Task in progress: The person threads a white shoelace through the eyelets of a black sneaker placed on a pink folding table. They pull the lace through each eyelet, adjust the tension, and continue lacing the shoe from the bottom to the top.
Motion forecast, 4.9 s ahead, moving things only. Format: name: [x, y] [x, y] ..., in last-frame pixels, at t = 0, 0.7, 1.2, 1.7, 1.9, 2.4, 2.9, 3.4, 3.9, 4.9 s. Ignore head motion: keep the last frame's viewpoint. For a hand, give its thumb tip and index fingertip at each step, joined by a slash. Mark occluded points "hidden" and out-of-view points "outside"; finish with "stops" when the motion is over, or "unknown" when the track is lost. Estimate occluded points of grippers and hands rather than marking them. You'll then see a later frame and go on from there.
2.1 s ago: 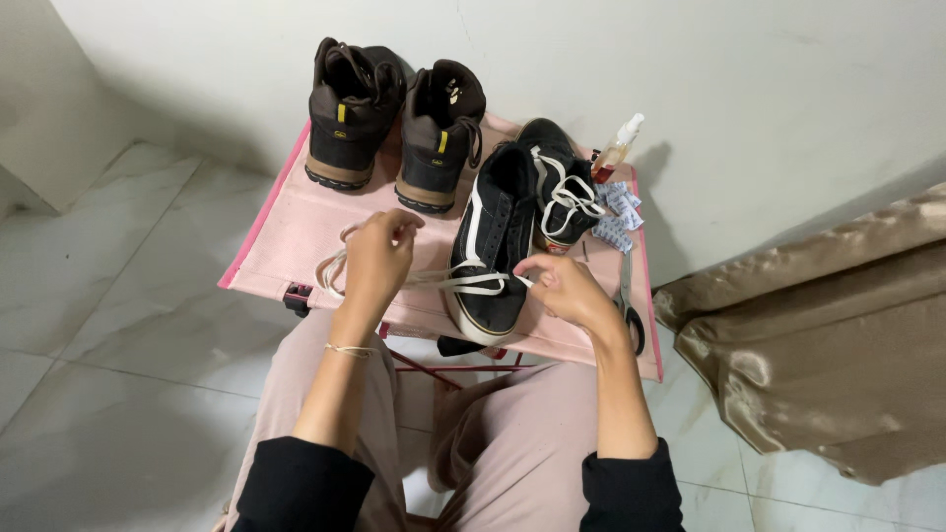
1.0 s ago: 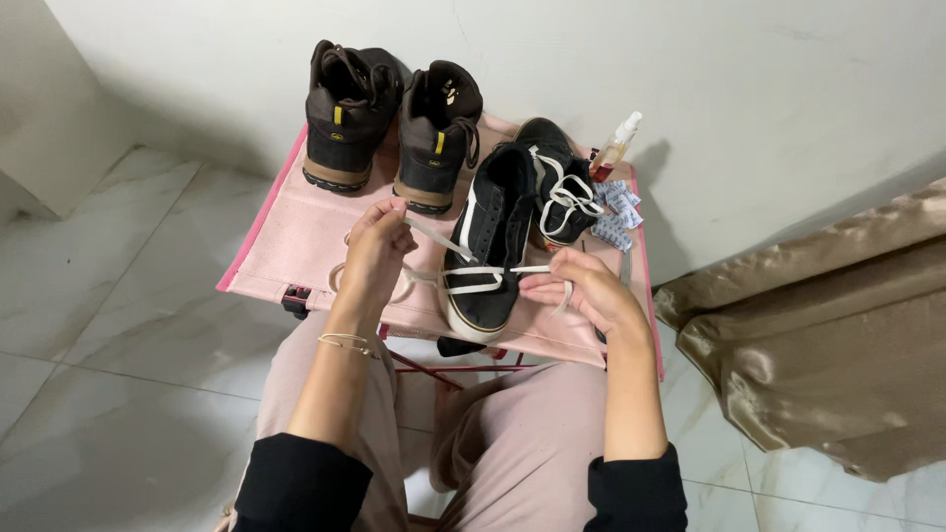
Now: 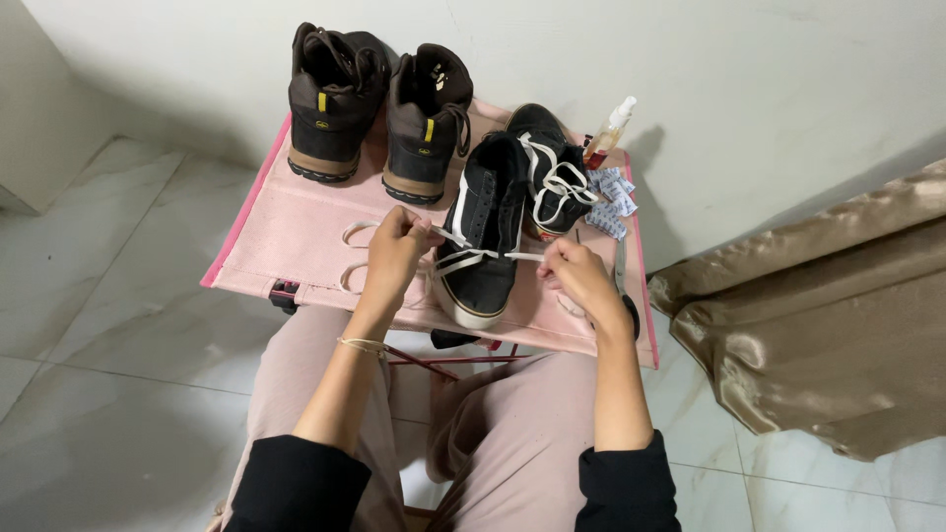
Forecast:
left hand: [427, 221]/[429, 229] [445, 250]/[442, 247] [465, 264]/[450, 245] [408, 207]/[407, 209] [405, 215]/[391, 207] [464, 254]/[455, 251] [451, 236]/[441, 230] [451, 230]/[444, 232] [462, 258]/[450, 243] [457, 240]/[451, 240]
right hand: [544, 262]/[537, 268] [547, 263]/[545, 270] [501, 276]/[512, 260] [545, 268]/[542, 278] [535, 277]/[540, 267] [505, 277]/[512, 281] [522, 273]/[529, 256] [510, 281]/[516, 286] [499, 279]/[505, 274] [507, 278]/[511, 279]

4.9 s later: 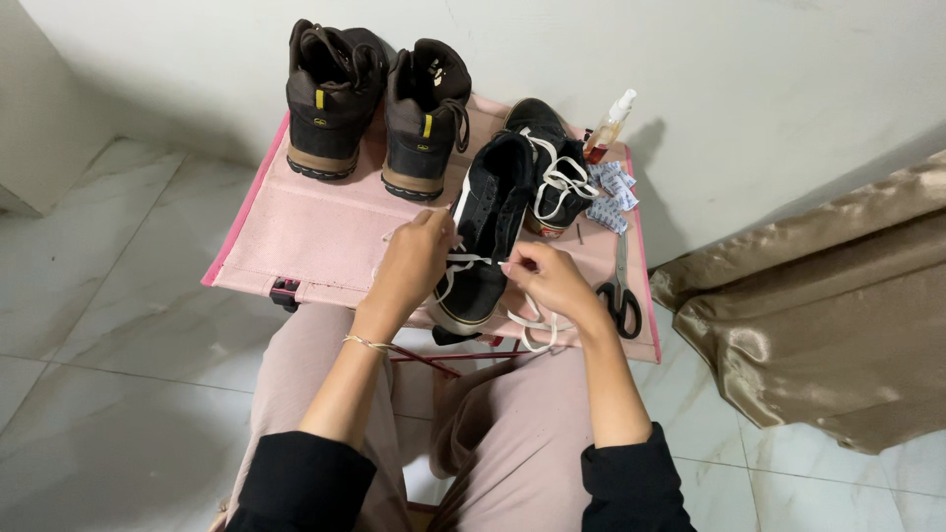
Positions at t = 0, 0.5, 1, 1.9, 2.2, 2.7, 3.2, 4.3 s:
left hand: [456, 234]/[450, 235] [460, 254]/[453, 238] [442, 221]/[428, 221] [415, 279]/[408, 277] [337, 212]/[331, 215] [451, 252]/[438, 251] [453, 226]/[427, 238] [456, 241]/[442, 244]
right hand: [507, 273]/[511, 274] [501, 273]/[514, 259] [531, 263]/[531, 271] [505, 262]/[506, 266] [505, 267]/[504, 271] [504, 268]/[506, 273] [511, 264]/[512, 270] [514, 270]/[514, 273]

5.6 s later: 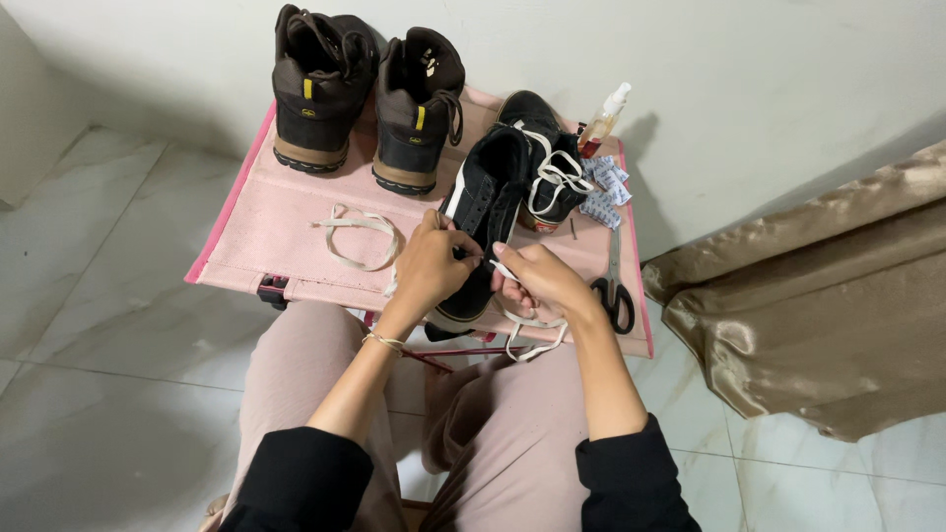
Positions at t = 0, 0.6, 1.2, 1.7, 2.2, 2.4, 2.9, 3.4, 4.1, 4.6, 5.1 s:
right hand: [495, 251]/[493, 288] [492, 269]/[490, 266] [500, 254]/[500, 291] [491, 260]/[490, 264] [515, 274]/[512, 274] [508, 267]/[513, 277] [500, 261]/[499, 270] [501, 266]/[501, 258] [506, 277]/[499, 271] [503, 250]/[503, 293] [501, 255]/[498, 260]

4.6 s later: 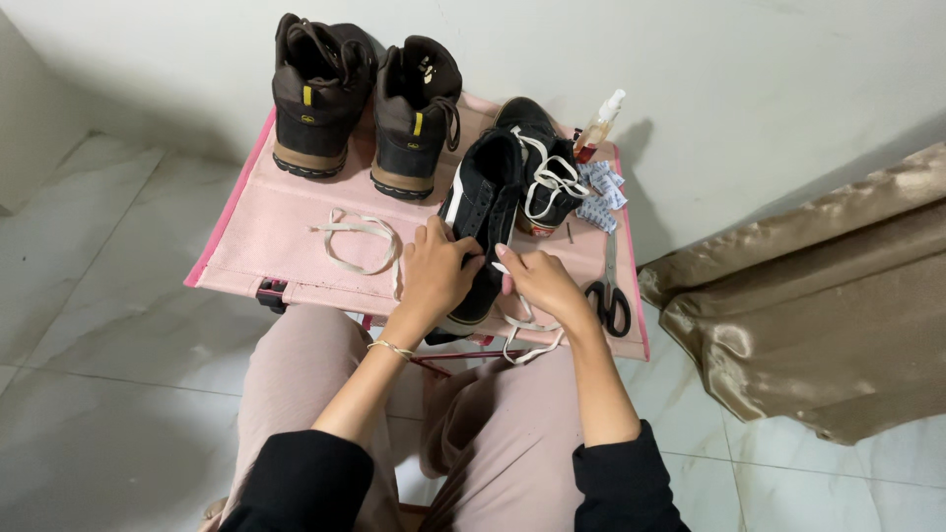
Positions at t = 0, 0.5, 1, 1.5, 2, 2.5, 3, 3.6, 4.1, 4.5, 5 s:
white shoelace: [498, 267] [498, 261] [502, 265] [505, 264] [480, 258] [479, 255] [467, 230] [474, 226] [473, 250] [468, 246] [456, 253]
left hand: [479, 261]/[475, 255] [481, 265]/[478, 260] [483, 263]/[483, 258] [485, 264]/[486, 259] [437, 255]/[429, 247] [440, 210]/[442, 232] [462, 271]/[454, 258] [479, 232]/[489, 212] [414, 207]/[431, 216] [457, 223]/[471, 221] [286, 199]/[303, 187]
right hand: [499, 254]/[499, 296] [497, 258]/[495, 263] [509, 270]/[506, 267] [513, 267]/[509, 266] [504, 262]/[505, 261] [503, 256]/[508, 239] [478, 235]/[478, 227] [490, 247]/[494, 264] [512, 258]/[500, 214] [476, 262]/[476, 274] [521, 276]/[525, 290]

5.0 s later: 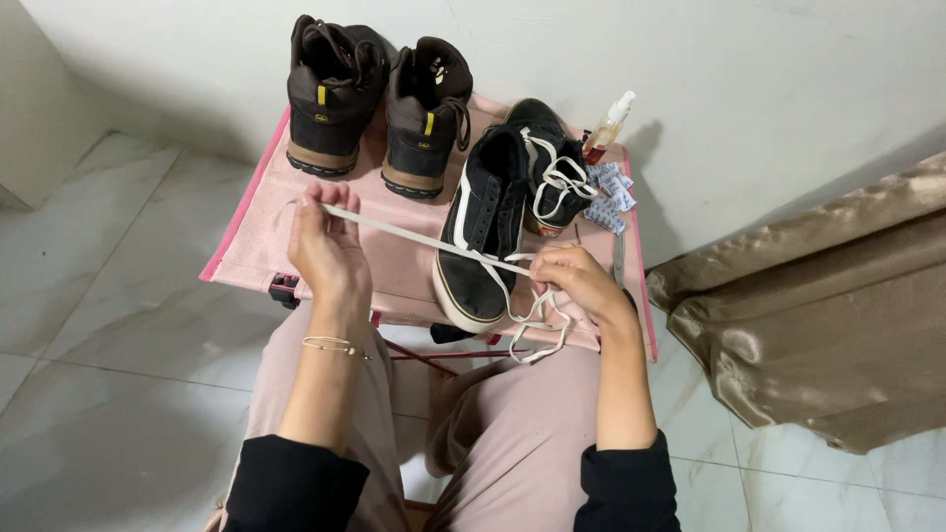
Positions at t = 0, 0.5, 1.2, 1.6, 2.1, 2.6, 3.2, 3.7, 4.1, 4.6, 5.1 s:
black sneaker with white side stripe: [482, 229] [482, 229] [525, 198] [521, 198] [522, 195] [522, 195] [517, 195] [509, 180] [511, 190] stops
white shoelace: [466, 253] [482, 260] [518, 247] [517, 245] [503, 244] [435, 246] [466, 239] [461, 216] [421, 208] [424, 210] [445, 226]
left hand: [300, 197]/[317, 187] [427, 225]/[430, 239] [500, 255]/[507, 241] [482, 245]/[474, 225] [444, 227]/[460, 231] [501, 247]/[490, 221] [470, 250]/[472, 260] [440, 209]/[449, 226] [353, 176]/[362, 203] [397, 181]/[410, 211] [448, 199]/[443, 235]
right hand: [530, 276]/[533, 290] [528, 235]/[531, 254] [539, 225]/[570, 215] [551, 219]/[575, 210] [460, 297]/[454, 261] [515, 260]/[495, 259] [538, 228]/[558, 240] [520, 223]/[540, 180] [481, 235]/[476, 233] [446, 221]/[435, 235] [451, 241]/[428, 183]

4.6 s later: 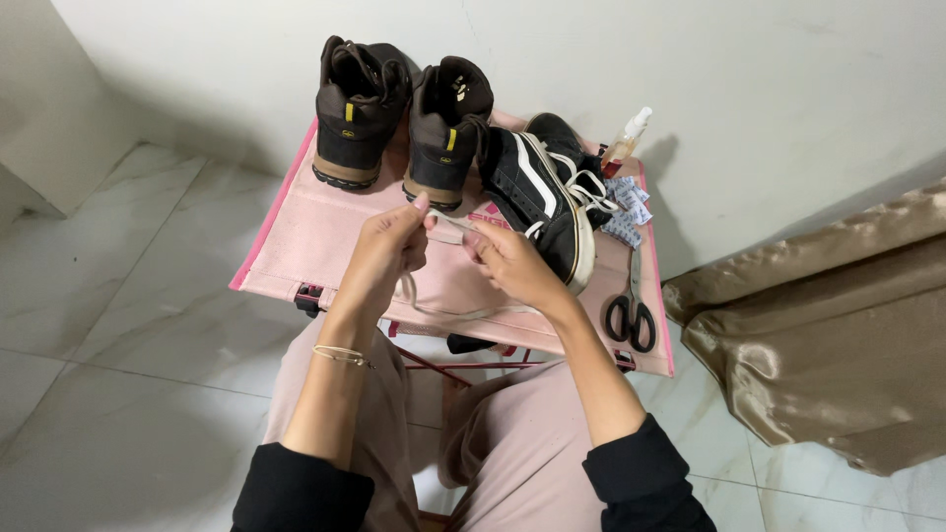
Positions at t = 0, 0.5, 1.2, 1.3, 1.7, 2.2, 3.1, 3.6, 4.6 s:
black sneaker with white side stripe: [540, 205] [540, 205] [540, 205] [540, 205] [536, 205] [523, 224] [522, 242] stops
white shoelace: [448, 225] [469, 241] [494, 194] [493, 196] [490, 255] [436, 239] [474, 263] [471, 268] [498, 231]
left hand: [424, 197]/[435, 226] [472, 215]/[467, 250] [379, 177]/[392, 200] [374, 176]/[393, 200] [412, 223]/[393, 195] [495, 295]/[487, 228] [457, 252]/[470, 230] [520, 289]/[527, 285] [478, 246]/[481, 239]
right hand: [469, 235]/[458, 249] [475, 256]/[453, 199] [581, 215]/[562, 227] [563, 221]/[542, 221] [546, 235]/[580, 212] [547, 253]/[570, 242] [530, 276]/[528, 267] [530, 275]/[521, 262] [576, 246]/[573, 250]

